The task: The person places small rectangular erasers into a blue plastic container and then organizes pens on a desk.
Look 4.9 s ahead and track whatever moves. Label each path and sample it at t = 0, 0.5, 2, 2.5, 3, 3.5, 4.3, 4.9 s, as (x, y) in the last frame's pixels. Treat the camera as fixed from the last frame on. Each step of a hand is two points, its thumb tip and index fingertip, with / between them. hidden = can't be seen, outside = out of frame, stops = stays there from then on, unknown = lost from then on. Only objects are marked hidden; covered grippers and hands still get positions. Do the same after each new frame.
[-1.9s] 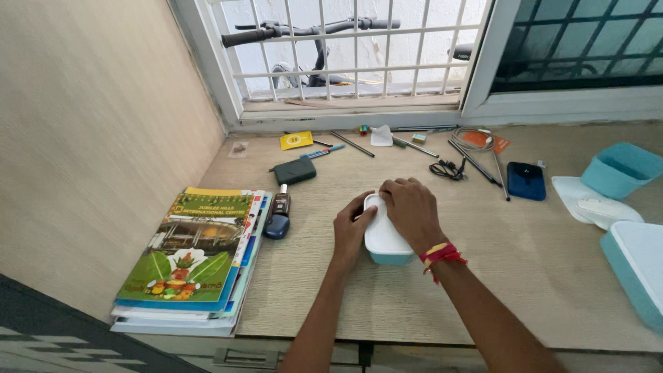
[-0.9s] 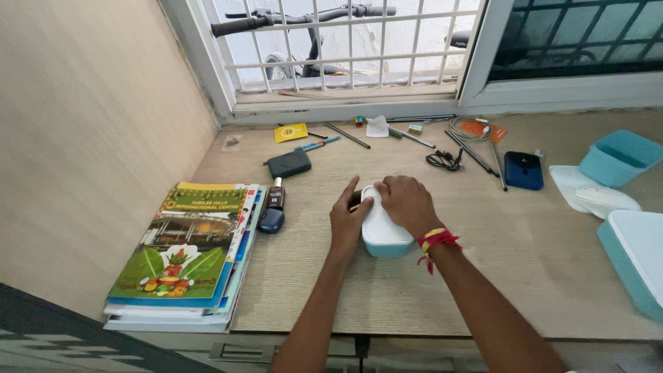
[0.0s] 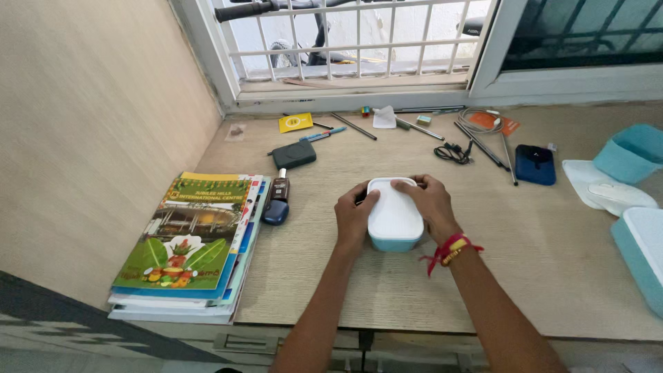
small blue container with white lid: (395, 214) (395, 215) (563, 240) outside outside outside stops
black and silver pencil: (478, 144) (478, 144) (478, 144) (478, 144) (478, 144) (478, 144) (476, 141) (478, 160)
left hand: (377, 192)/(374, 184) (376, 193)/(372, 183) (366, 190)/(379, 194) (367, 190)/(380, 195) (365, 188)/(379, 194) (367, 187)/(379, 196) stops
right hand: (395, 184)/(405, 186) (408, 207)/(406, 222) (536, 282)/(587, 236) outside outside (489, 276)/(494, 259) (486, 171)/(496, 162) (489, 181)/(495, 181)

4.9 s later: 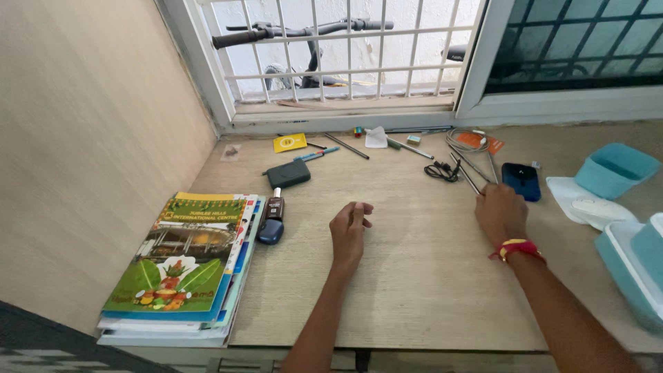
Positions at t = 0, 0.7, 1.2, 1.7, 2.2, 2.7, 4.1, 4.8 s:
black and silver pencil: (467, 177) (391, 248) (390, 258) (382, 256) (380, 249) (379, 252) (378, 255) (382, 250)
black and silver pencil: (494, 171) (494, 171) (494, 171) (496, 174) (476, 238) (406, 246) (385, 250) (386, 250)
left hand: (360, 201)/(371, 208) (380, 222)/(377, 210) (385, 232)/(382, 216) (379, 236)/(383, 217) (362, 221)/(359, 213) (378, 230)/(373, 214) (380, 229)/(376, 219) (378, 229)/(376, 227)
right hand: (479, 198)/(484, 197) (398, 282)/(403, 271) (428, 257)/(438, 247) (501, 200)/(508, 197) (480, 276)/(489, 275) (407, 268)/(408, 251) (391, 268)/(389, 248) (385, 275)/(389, 248)

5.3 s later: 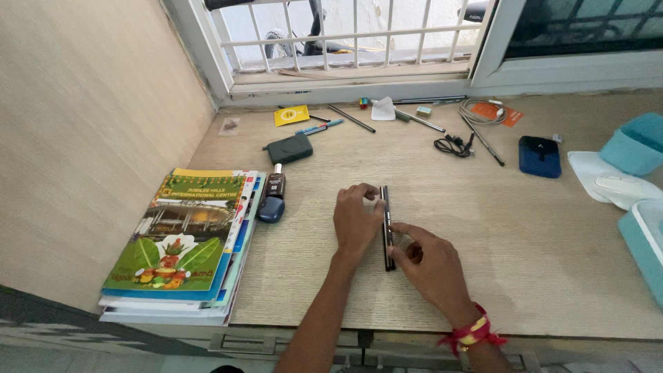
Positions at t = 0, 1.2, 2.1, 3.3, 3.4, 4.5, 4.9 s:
black and silver pencil: (484, 142) (483, 150) (436, 230) (400, 232) stops
left hand: (382, 203)/(376, 195) (389, 187)/(376, 176) (384, 201)/(381, 187) (384, 203)/(382, 191) (385, 202)/(383, 191) (386, 205)/(386, 184) (387, 203)/(385, 180)
right hand: (389, 252)/(393, 228) (488, 183)/(494, 177) (437, 234)/(439, 221) (408, 231)/(401, 218) (408, 232)/(399, 219) (402, 231)/(404, 212) (402, 227)/(402, 212)

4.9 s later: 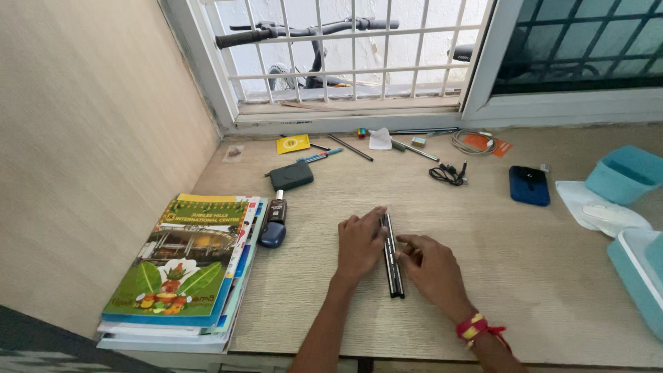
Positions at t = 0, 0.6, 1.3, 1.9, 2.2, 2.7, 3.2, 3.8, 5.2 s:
black and silver pencil: (416, 150) (406, 149) (412, 217) (420, 247) (424, 250) (410, 255) (404, 258) (401, 258) (394, 249)
black and silver pencil: (350, 147) (350, 147) (350, 147) (350, 147) (350, 147) (350, 147) (350, 147) (350, 147) (370, 154)
left hand: (384, 230)/(382, 209) (389, 228)/(382, 206) (389, 225)/(379, 203) (378, 220)/(378, 212) (378, 220)/(378, 216) (380, 223)/(379, 215) (388, 236)/(385, 220) (387, 234)/(383, 219) (376, 216)/(370, 206)
right hand: (400, 255)/(399, 239) (418, 165)/(420, 156) (423, 243)/(428, 240) (431, 254)/(424, 251) (432, 255)/(428, 246) (414, 269)/(411, 252) (410, 272)/(405, 254) (409, 271)/(404, 250) (388, 168)/(392, 161)

